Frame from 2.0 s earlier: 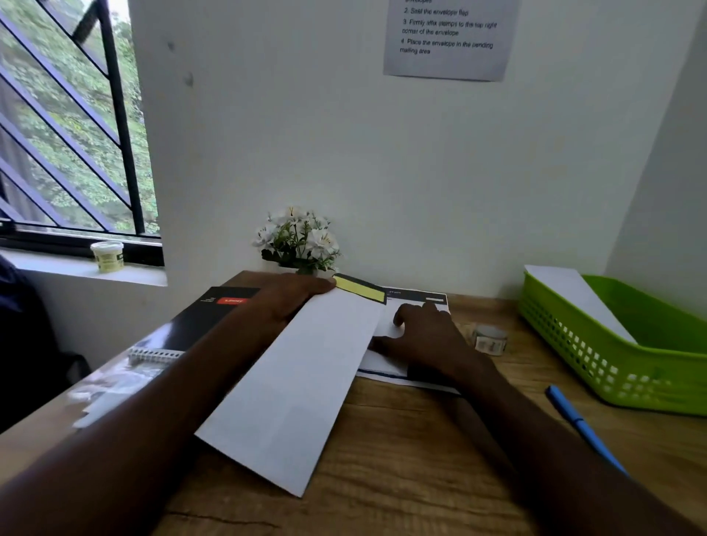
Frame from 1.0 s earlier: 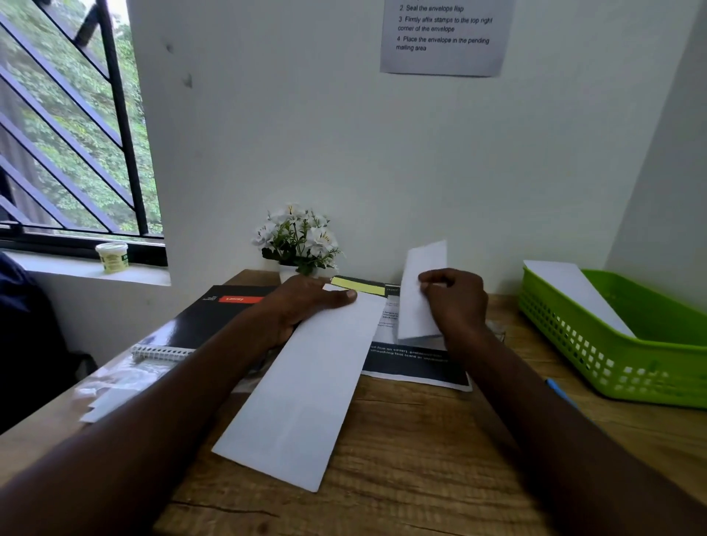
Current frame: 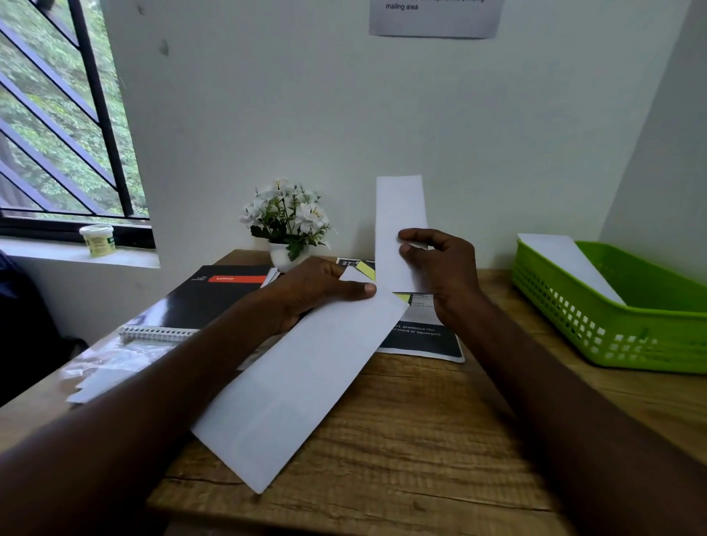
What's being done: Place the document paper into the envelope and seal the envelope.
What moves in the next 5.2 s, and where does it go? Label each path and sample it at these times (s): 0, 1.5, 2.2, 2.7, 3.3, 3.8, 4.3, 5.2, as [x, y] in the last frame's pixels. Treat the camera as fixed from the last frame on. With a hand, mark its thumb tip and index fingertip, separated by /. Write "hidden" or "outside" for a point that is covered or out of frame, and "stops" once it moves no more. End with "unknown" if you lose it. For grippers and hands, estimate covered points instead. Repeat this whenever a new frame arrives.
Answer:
long white envelope: [305, 379] [307, 370] [304, 368] [302, 369] [302, 369] [302, 372] [300, 373] [311, 363]
folded white document paper: [400, 233] [394, 230] [395, 246] [388, 254] [380, 256] [371, 261] [366, 265] [374, 271]
left hand: [372, 292]/[370, 291] [368, 285]/[364, 283] [367, 290]/[361, 287] [365, 289]/[356, 287] [366, 288]/[358, 287] [367, 291]/[360, 289] [366, 290]/[361, 289] [360, 272]/[358, 283]
right hand: [402, 251]/[402, 234] [389, 261]/[398, 260] [398, 245]/[404, 251] [394, 255]/[401, 257] [395, 254]/[401, 258] [383, 263]/[387, 269] [378, 272]/[378, 271] [382, 280]/[378, 264]

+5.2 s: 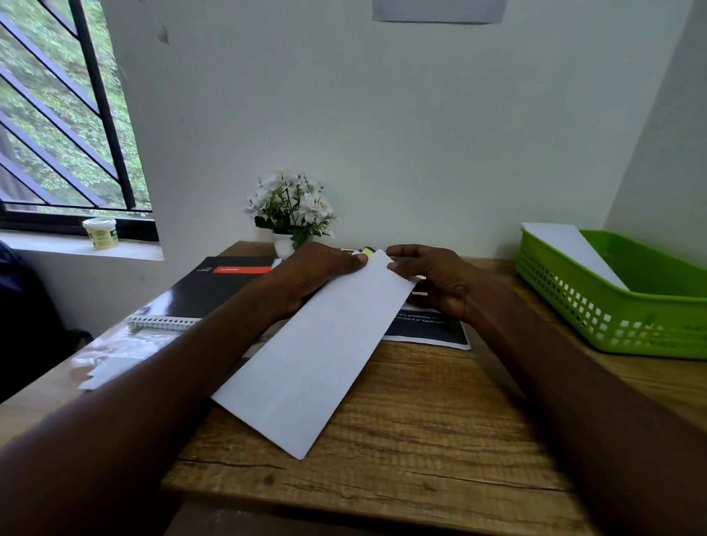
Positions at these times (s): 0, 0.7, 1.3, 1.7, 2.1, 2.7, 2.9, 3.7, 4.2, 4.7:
long white envelope: [317, 351] [318, 352] [317, 346] [317, 345] [318, 347] [318, 351] [319, 355] [323, 354] [326, 349] [330, 345]
left hand: [365, 260]/[364, 272] [363, 258]/[363, 271] [365, 244]/[355, 268] [357, 248]/[350, 267] [359, 250]/[352, 270] [360, 254]/[362, 264] [363, 257]/[369, 266] [366, 256]/[368, 250] [364, 248]/[364, 240] [360, 247]/[362, 242]
right hand: [388, 269]/[383, 253] [390, 267]/[386, 256] [389, 252]/[383, 254] [388, 243]/[381, 256] [389, 239]/[382, 260] [381, 241]/[379, 264] [384, 238]/[382, 266] [379, 241]/[393, 279] [384, 236]/[388, 265] [377, 244]/[384, 265]

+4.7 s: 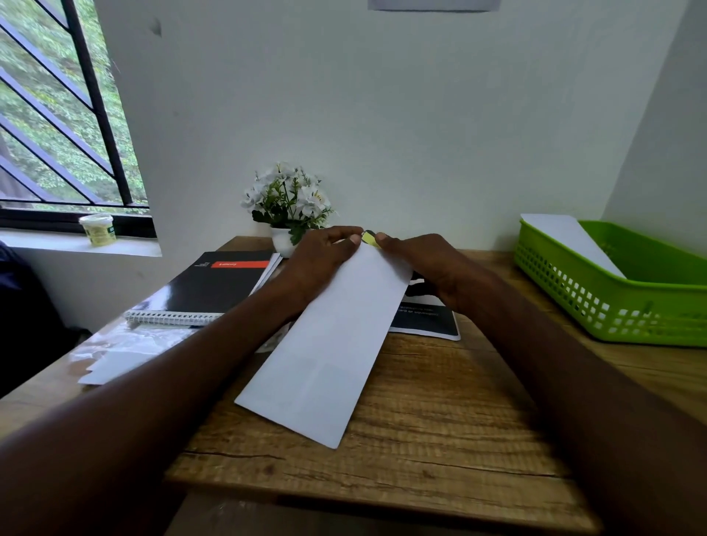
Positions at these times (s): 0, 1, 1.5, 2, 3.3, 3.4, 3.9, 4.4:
long white envelope: [329, 338] [365, 338] [368, 338] [361, 346] [366, 332] [365, 328] [365, 333] [360, 326]
left hand: [358, 239]/[360, 234] [354, 252]/[350, 246] [340, 253]/[357, 248] [357, 252]/[358, 256] [358, 233]/[351, 240] [354, 228]/[348, 235] [361, 238]/[354, 249] [354, 235]/[347, 244]
right hand: [375, 236]/[382, 257] [410, 243]/[403, 242] [383, 262]/[384, 248] [371, 256]/[371, 243] [374, 245]/[378, 246] [377, 241]/[379, 241] [374, 246]/[378, 247] [388, 219]/[388, 237]

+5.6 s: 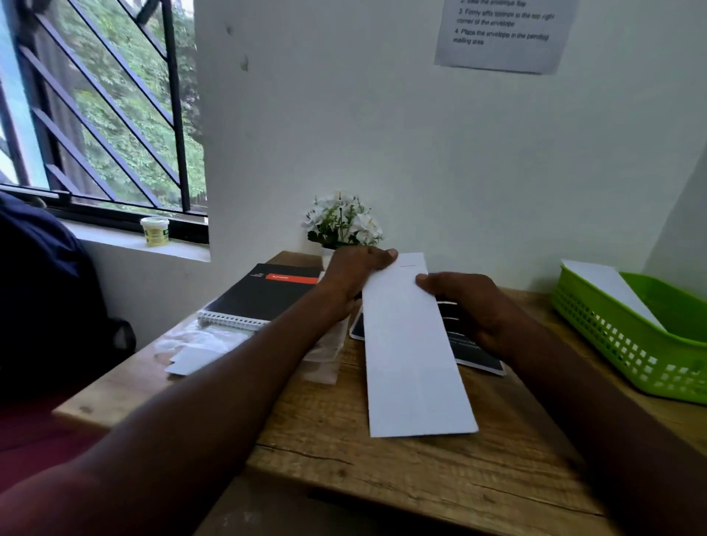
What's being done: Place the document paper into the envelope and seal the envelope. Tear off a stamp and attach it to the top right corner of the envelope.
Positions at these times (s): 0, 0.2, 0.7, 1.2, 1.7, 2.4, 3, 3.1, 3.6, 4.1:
long white envelope: [411, 340] [414, 327] [468, 312] [416, 431] [437, 420] [430, 421] [457, 414] [458, 408] [449, 405] [449, 405]
left hand: [396, 258]/[390, 264] [383, 246]/[381, 249] [378, 273]/[373, 264] [348, 357]/[385, 352] [412, 409]/[409, 361] [418, 418]/[425, 371] [415, 400]/[413, 386] [418, 387]/[413, 382] [476, 293]/[475, 292] [475, 310]/[478, 308]
right hand: [419, 282]/[416, 287] [407, 304]/[408, 295] [500, 317]/[491, 296] [506, 439]/[470, 405] [457, 426]/[444, 380] [442, 424]/[432, 378] [522, 423]/[536, 420] [516, 416]/[531, 412] [545, 329]/[544, 310] [512, 329]/[523, 326]

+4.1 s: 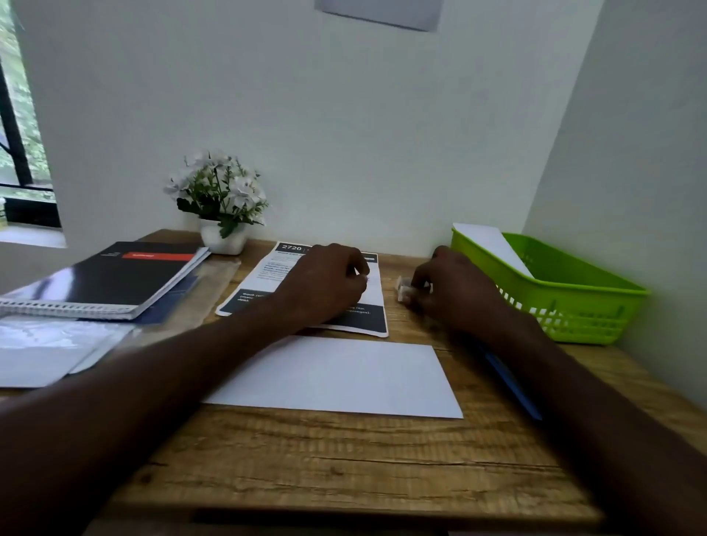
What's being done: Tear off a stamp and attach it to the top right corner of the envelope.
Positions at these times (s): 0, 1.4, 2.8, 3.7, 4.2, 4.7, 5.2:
small strip of stamps: [407, 291] [365, 263] [412, 294] stops
single small stamp: hidden [351, 255] [361, 250] stops
left hand: [361, 274]/[366, 272] [346, 254]/[344, 254] [356, 241]/[354, 251] [361, 247]/[357, 255] [361, 241]/[345, 252] [359, 250]/[355, 259] [358, 246]/[350, 256]
right hand: [401, 291]/[413, 288] [367, 271]/[372, 266] [363, 245]/[365, 250] [368, 249]/[368, 255] [369, 246]/[366, 255] [363, 252]/[367, 263] [364, 247]/[371, 263]

